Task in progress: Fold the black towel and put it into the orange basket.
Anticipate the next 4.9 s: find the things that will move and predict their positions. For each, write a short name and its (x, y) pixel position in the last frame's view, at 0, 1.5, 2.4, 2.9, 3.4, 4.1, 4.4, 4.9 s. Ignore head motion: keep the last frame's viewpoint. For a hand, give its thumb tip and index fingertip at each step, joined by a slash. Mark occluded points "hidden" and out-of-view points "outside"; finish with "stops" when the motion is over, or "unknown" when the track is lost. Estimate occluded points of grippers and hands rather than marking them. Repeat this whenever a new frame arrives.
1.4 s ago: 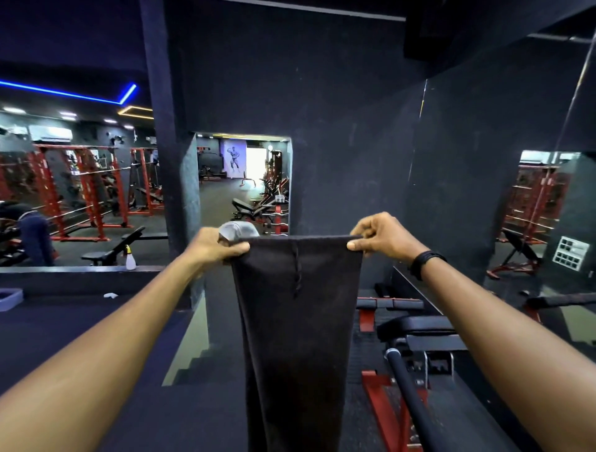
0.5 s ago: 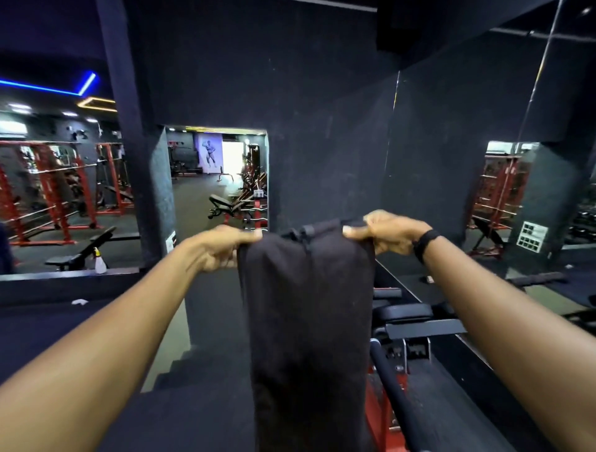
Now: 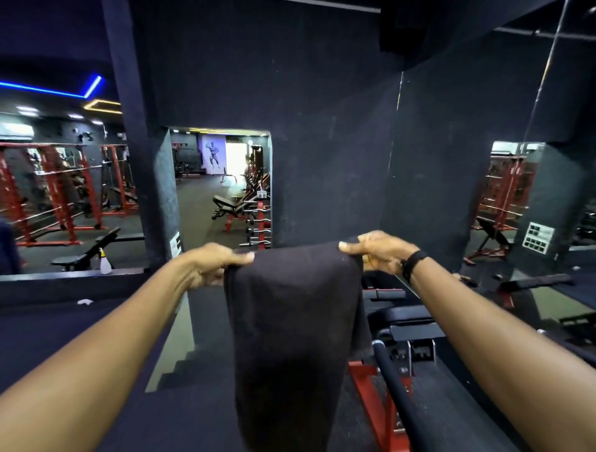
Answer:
black towel: (292, 340) (279, 308) (286, 287) (282, 308) (287, 299) (286, 304) (278, 303) (281, 315)
left hand: (263, 253)/(253, 259) (233, 226)/(227, 219) (254, 270)/(251, 268) (236, 272)/(233, 255) (245, 268)/(240, 252) (246, 270)/(241, 258) (237, 283)/(233, 282) (239, 318)/(235, 288)
right hand: (338, 242)/(335, 242) (335, 220)/(337, 219) (318, 271)/(319, 266) (324, 260)/(331, 253) (330, 255)/(332, 240) (326, 265)/(320, 251) (317, 281)/(314, 274) (321, 310)/(317, 287)

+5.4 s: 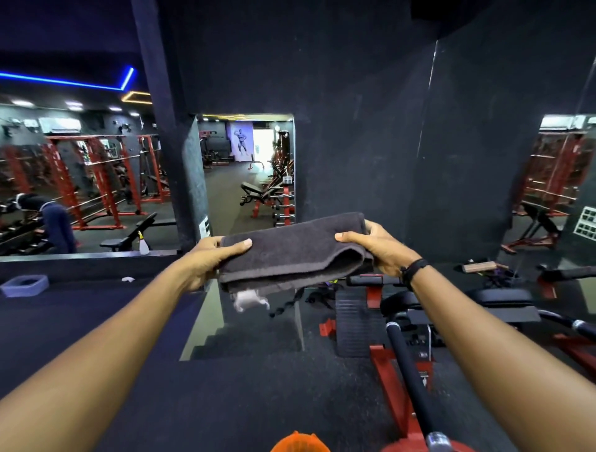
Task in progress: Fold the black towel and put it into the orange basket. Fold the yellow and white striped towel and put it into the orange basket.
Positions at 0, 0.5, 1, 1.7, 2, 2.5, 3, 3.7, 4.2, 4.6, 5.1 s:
black towel: (293, 252) (325, 319) (319, 414) outside outside outside (300, 440) hidden hidden hidden hidden
left hand: (258, 245)/(251, 248) (243, 304)/(236, 305) (233, 384)/(230, 387) (310, 443)/(309, 440) outside outside (282, 384)/(284, 360) (156, 240)/(140, 225) outside unknown
right hand: (334, 241)/(334, 230) (323, 293)/(338, 287) (323, 399)/(338, 395) outside outside outside (296, 380)/(314, 378) (239, 216)/(250, 205) (55, 246)/(77, 225) outside unknown

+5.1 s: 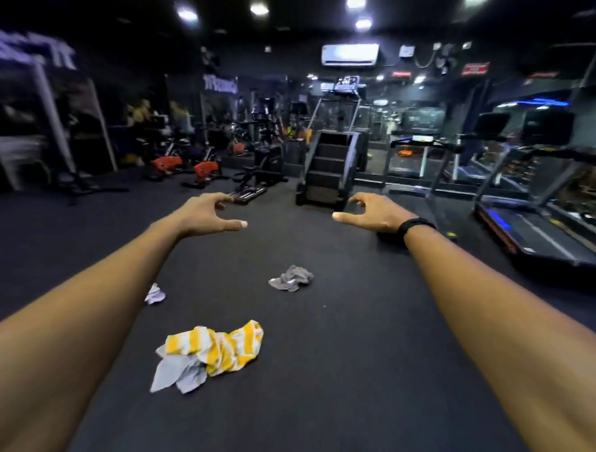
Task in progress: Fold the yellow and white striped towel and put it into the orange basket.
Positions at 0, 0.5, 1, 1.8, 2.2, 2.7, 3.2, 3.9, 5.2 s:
yellow and white striped towel: (222, 348) (222, 348) (222, 348) (222, 348) (222, 348) (210, 356) (207, 348) (205, 219) (274, 184)
left hand: (244, 226)/(231, 204) (139, 231)/(124, 213) (140, 204)/(123, 194) (145, 230)/(137, 229) (153, 278)/(147, 278) (175, 330)/(171, 332) (175, 322)/(170, 324) (164, 189)/(158, 188) (224, 138)/(231, 133)
right hand: (327, 216)/(342, 204) (226, 208)/(240, 203) (200, 189)/(211, 184) (178, 221)/(187, 219) (186, 276)/(193, 274) (202, 329)/(208, 328) (196, 314)/(197, 315) (201, 181)/(203, 182) (270, 117)/(270, 121)

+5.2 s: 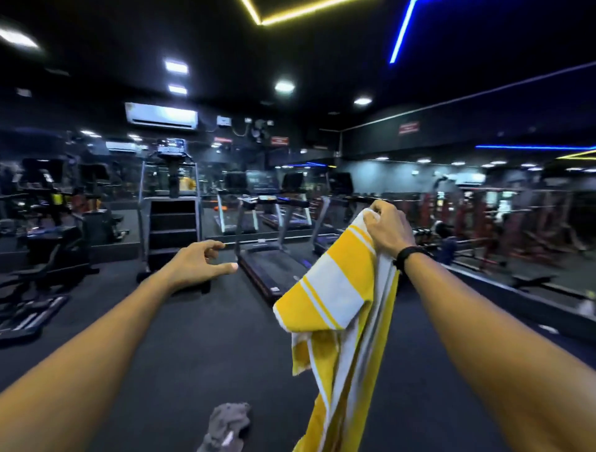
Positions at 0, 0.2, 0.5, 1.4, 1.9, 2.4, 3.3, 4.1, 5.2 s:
yellow and white striped towel: (346, 326) (456, 362) outside hidden hidden hidden hidden hidden outside
left hand: (248, 269)/(235, 251) (357, 281)/(339, 259) outside/(552, 291) unknown
right hand: (379, 216)/(383, 223) (506, 233)/(509, 245) outside unknown

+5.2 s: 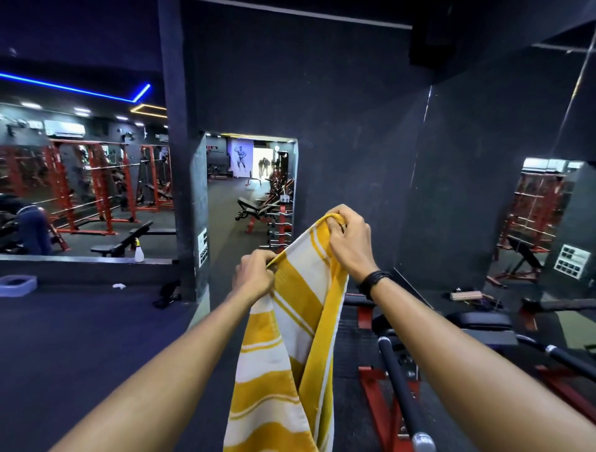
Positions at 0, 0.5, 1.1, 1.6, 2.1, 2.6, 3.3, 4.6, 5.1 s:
yellow and white striped towel: (289, 340) (292, 355) (296, 343) (315, 340) (309, 357) (306, 359) (283, 327) (299, 293) (310, 320)
left hand: (265, 272)/(275, 274) (301, 257)/(298, 269) (301, 268)/(298, 273) (276, 272)/(269, 281) (304, 264)/(307, 272) (304, 268)/(302, 274) (240, 230)/(244, 237) (266, 239)/(261, 233) (270, 266)/(273, 261)
right hand: (336, 218)/(330, 223) (291, 273)/(308, 272) (303, 275)/(306, 261) (337, 250)/(344, 248) (316, 263)/(314, 265) (308, 275)/(297, 273) (351, 288)/(372, 292) (354, 250)/(354, 237) (371, 247)/(361, 248)

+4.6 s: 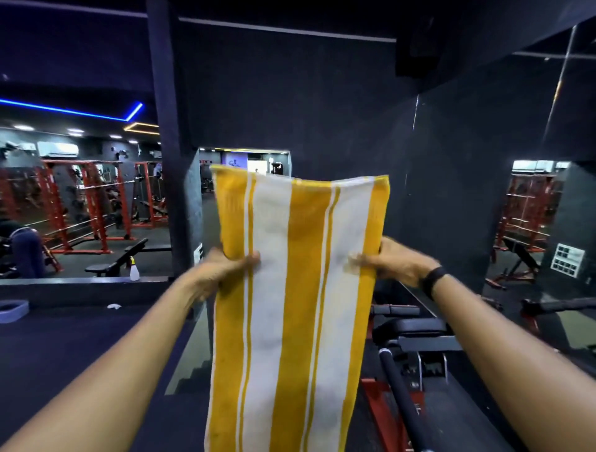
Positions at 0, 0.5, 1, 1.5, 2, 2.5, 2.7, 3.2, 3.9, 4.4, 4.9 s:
yellow and white striped towel: (293, 312) (306, 341) (309, 342) (297, 343) (297, 359) (290, 334) (293, 316) (295, 332) (300, 380) (306, 318) (301, 357)
left hand: (258, 259)/(253, 252) (262, 287)/(266, 281) (264, 325)/(268, 305) (248, 314)/(252, 293) (246, 292)/(247, 282) (241, 242)/(236, 244) (240, 231)/(237, 226) (237, 231)/(223, 220) (238, 310)/(231, 301) (251, 297)/(251, 294) (248, 304)/(236, 294)
right hand: (348, 266)/(347, 252) (365, 261)/(355, 263) (368, 310)/(355, 301) (353, 296)/(343, 291) (355, 282)/(347, 277) (353, 249)/(354, 248) (357, 229)/(356, 229) (364, 238)/(373, 224) (366, 298)/(375, 294) (367, 298)/(356, 296) (363, 307)/(360, 287)

